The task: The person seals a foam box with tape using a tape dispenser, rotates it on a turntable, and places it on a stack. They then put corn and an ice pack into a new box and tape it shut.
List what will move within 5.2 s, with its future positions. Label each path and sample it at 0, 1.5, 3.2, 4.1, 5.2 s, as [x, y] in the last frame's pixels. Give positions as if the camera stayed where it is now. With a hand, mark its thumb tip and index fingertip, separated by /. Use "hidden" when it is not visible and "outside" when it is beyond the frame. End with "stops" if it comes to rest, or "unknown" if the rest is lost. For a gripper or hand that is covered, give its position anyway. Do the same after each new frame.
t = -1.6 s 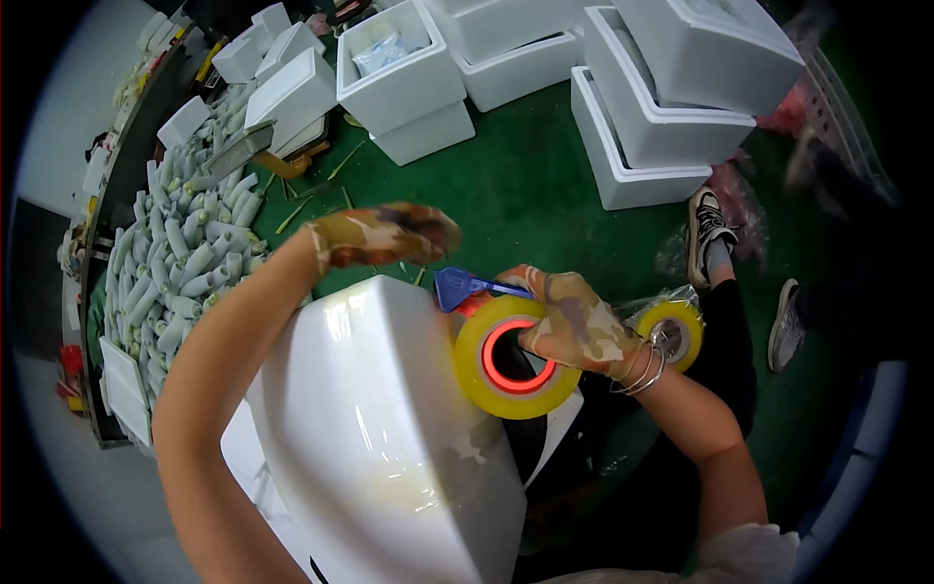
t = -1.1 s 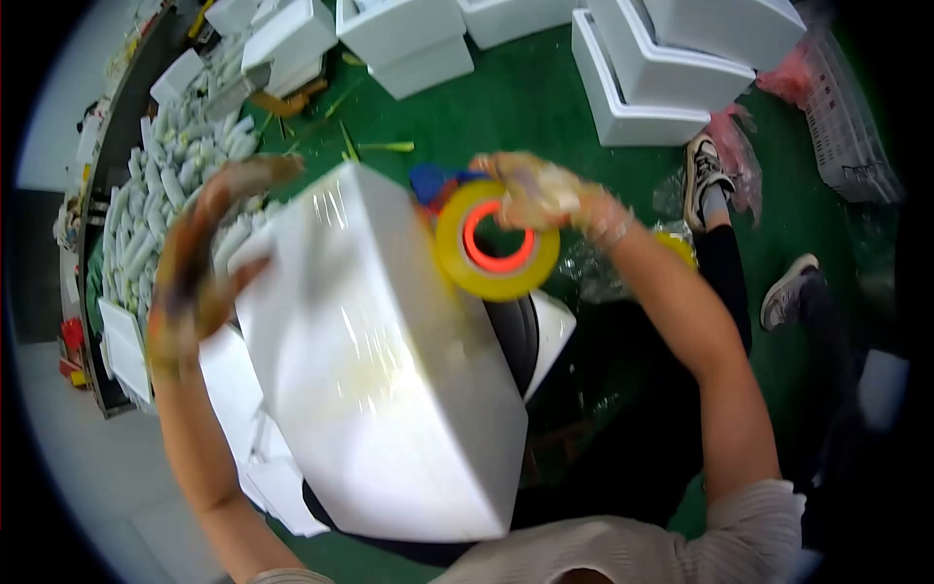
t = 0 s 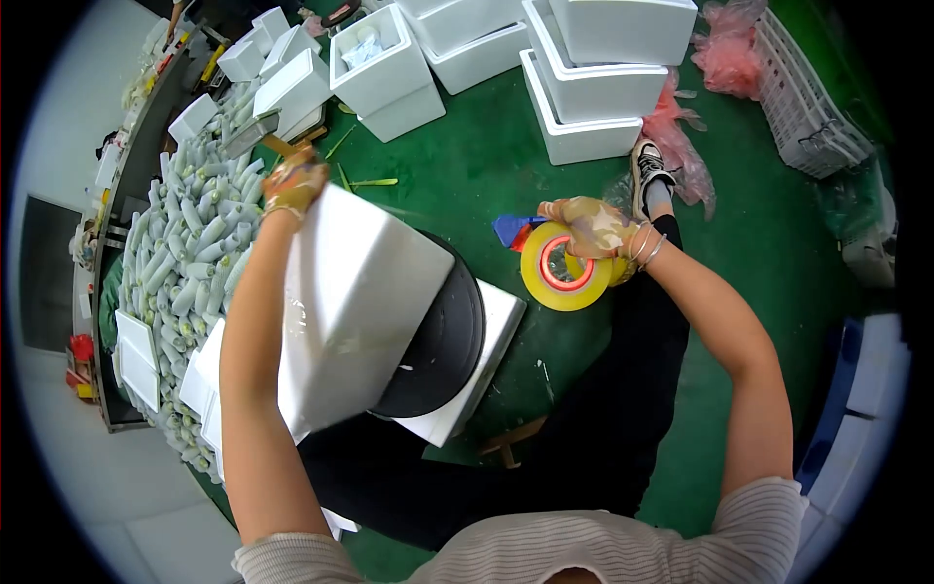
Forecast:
tape dispenser with yellow tape roll: [562, 263] [485, 389] [665, 472] [776, 507] [524, 139]
taped white foam box: [358, 314] [354, 322] [583, 320] [810, 497] hidden
left hand: [319, 171]/[311, 162] [244, 390]/[244, 376] [458, 292]/[429, 249] [534, 321]/[533, 312] [395, 107]/[390, 86]
right hand: [569, 236]/[541, 208] [473, 364]/[449, 355] [674, 462]/[671, 439] [778, 504]/[783, 489] [514, 117]/[500, 128]

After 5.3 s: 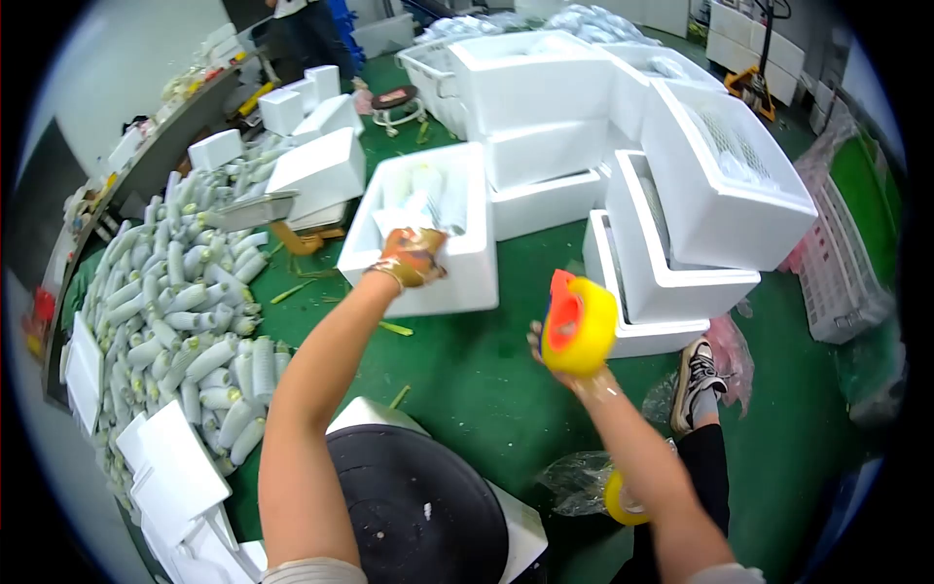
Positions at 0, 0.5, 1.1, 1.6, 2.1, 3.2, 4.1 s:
tape dispenser with yellow tape roll: [578, 324] [569, 573] outside hidden hidden outside hidden
white foam box with corn and ice pack: [423, 231] [334, 535] [356, 553] [302, 577] outside outside outside
white foam lid: [182, 460] [182, 460] [181, 463] [150, 412] outside [305, 547] [335, 495]
left hand: [440, 277]/[438, 245] outside [195, 485]/[198, 494] [140, 511]/[143, 496] outside/[234, 570] [110, 533]/[111, 519] [287, 475]/[261, 453]
right hand: [574, 318]/[553, 313] [504, 573]/[502, 529] outside outside unknown

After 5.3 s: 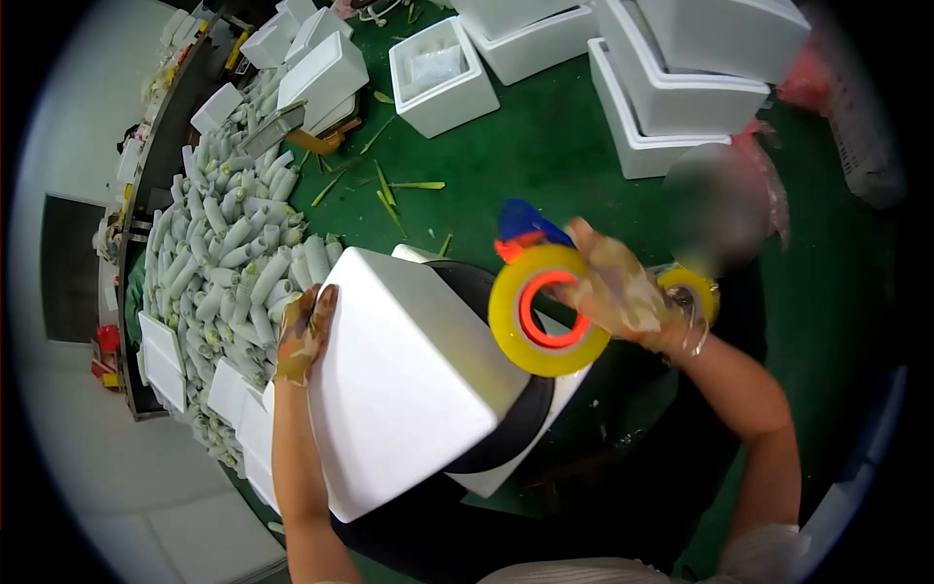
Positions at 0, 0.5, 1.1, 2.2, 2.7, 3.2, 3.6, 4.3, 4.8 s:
tape dispenser with yellow tape roll: [546, 304] [439, 252] [605, 362] [508, 285] [540, 406] [440, 274] [571, 371] [701, 426] [639, 350]
white foam box with corn and ice pack: [423, 372] [403, 374] [400, 412] [402, 383] [399, 436] [399, 422] [427, 452] [507, 477] [449, 424]
white foam lid: [391, 387] [380, 382] [394, 400] [392, 387] [381, 420] [384, 433] [408, 462] [458, 457] [393, 410]
left hand: [329, 291]/[317, 290] [329, 293]/[317, 292] [319, 302]/[308, 305] [337, 269]/[325, 258] [309, 282]/[298, 264] [487, 538]/[480, 482] [506, 526]/[479, 467] [531, 261]/[485, 201] [382, 312]/[351, 270]
right hand: [563, 278]/[566, 243] [424, 238]/[401, 195] [619, 335]/[584, 316] [514, 243]/[467, 216] [571, 387]/[556, 339] [452, 251]/[410, 219] [596, 348]/[538, 311] [726, 399]/[711, 375] [666, 315]/[642, 276]

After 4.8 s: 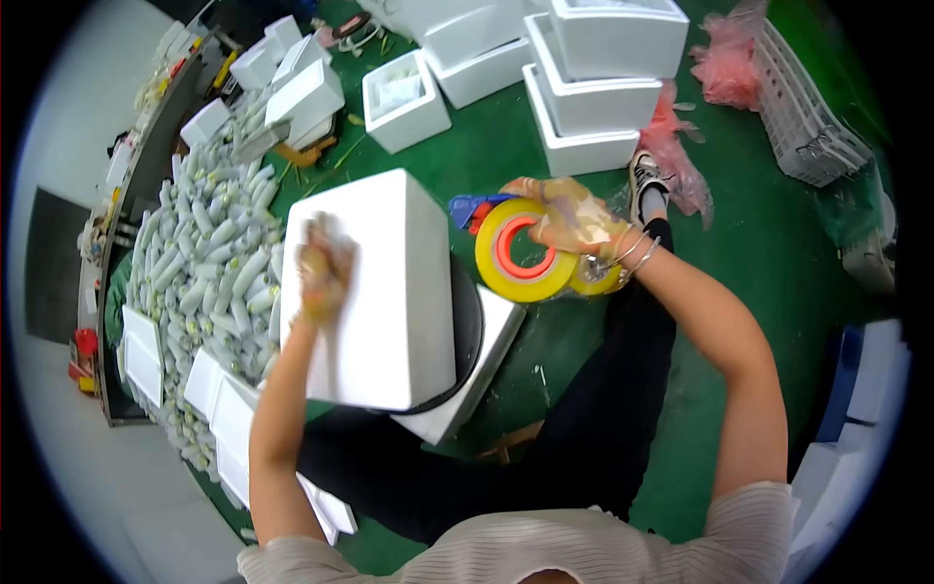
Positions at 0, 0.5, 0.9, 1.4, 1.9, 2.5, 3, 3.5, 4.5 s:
tape dispenser with yellow tape roll: [521, 247] [524, 434] [505, 429] [553, 403] [452, 442] [396, 265] [435, 255] [383, 272] [449, 277]
white foam box with corn and ice pack: [387, 292] [385, 336] [364, 340] [372, 303] [372, 302] [308, 317] [340, 302] [353, 304] [355, 300]
white foam lid: [350, 289] [362, 321] [344, 325] [354, 299] [350, 300] [305, 311] [336, 292] [349, 297] [351, 294]
left hand: [349, 243]/[330, 217] [404, 305]/[388, 266] [431, 299]/[413, 243] [368, 181]/[352, 170] [380, 180]/[363, 167] [291, 408]/[264, 388] [357, 393]/[352, 381] [351, 390]/[343, 383] [370, 302]/[381, 270]
right hand: [534, 217]/[515, 196] [558, 435]/[551, 391] [534, 431]/[530, 392] [580, 397]/[560, 356] [474, 434]/[467, 393] [430, 243]/[379, 213] [462, 245]/[425, 223] [403, 250]/[364, 242] [482, 276]/[443, 248]

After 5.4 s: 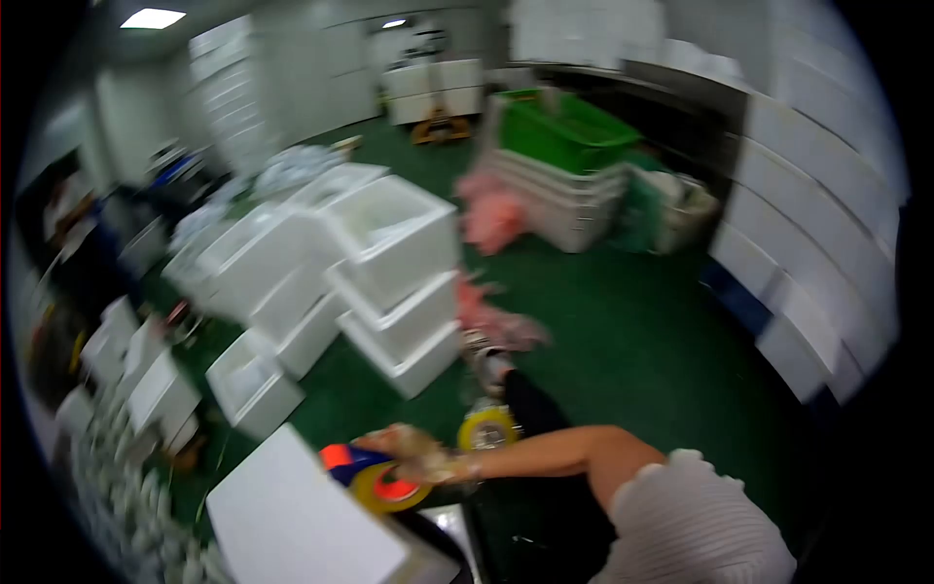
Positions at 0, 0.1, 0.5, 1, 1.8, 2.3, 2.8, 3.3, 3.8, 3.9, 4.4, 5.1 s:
tape dispenser with yellow tape roll: [382, 480] [390, 470] [377, 458] [363, 445] [410, 433] [429, 452] [485, 445] [514, 451] [614, 483] [658, 507] outside [476, 522]
white foam box with corn and ice pack: [321, 526] [321, 497] [372, 490] [469, 467] [309, 501] outside outside [443, 556] [435, 569] [436, 569] [428, 576] outside
white foam lid: [296, 518] [295, 489] [316, 474] [364, 437] [244, 506] outside outside [410, 578] outside outside outside outside
left hand: outside/[306, 556] [349, 565]/[304, 527] unknown
right hand: [384, 470]/[355, 447] [388, 457]/[362, 427] unknown

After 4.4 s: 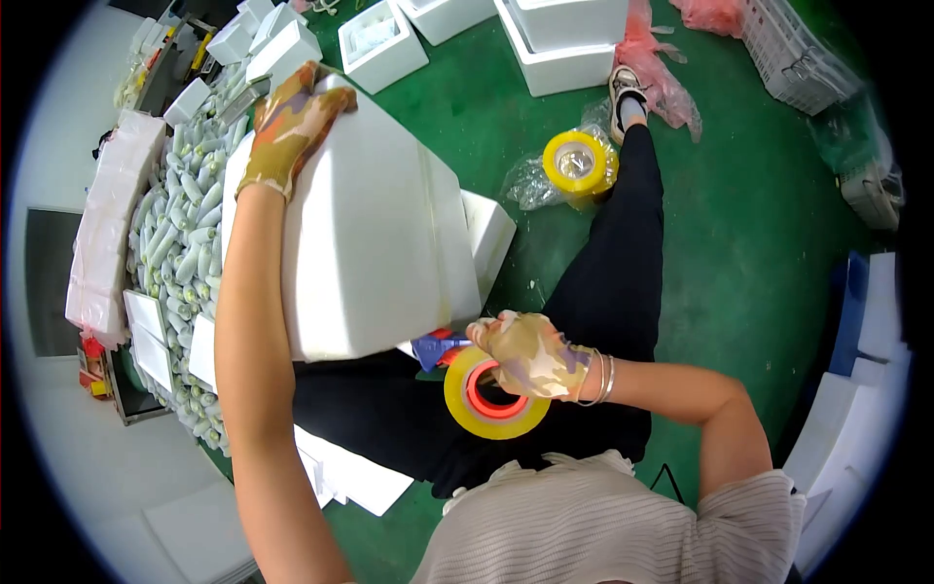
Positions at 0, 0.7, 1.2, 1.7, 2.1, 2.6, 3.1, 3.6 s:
tape dispenser with yellow tape roll: [492, 387] [368, 159] [368, 140] [414, 149] [380, 127] [454, 142] [528, 132] [477, 138]
white foam box with corn and ice pack: [358, 234] [246, 276] [306, 208] [289, 150] [285, 198] [304, 177] [336, 187] [326, 258]
white foam lid: [285, 241] [234, 262] [314, 200] [278, 154] [290, 196] [294, 186] [284, 195] [301, 265]
left hand: [343, 97]/[326, 77] [196, 329]/[173, 300] [326, 311]/[300, 305] [263, 185]/[249, 182] [401, 287]/[396, 191] [405, 186]/[394, 139] [323, 83]/[311, 75] [211, 244]/[206, 248]
right hand: [497, 365]/[481, 339] [434, 139]/[345, 60] [387, 144]/[364, 92] [415, 138]/[408, 108] [370, 119]/[364, 106] [465, 117]/[431, 112] [537, 113]/[511, 100] [477, 109]/[456, 103]

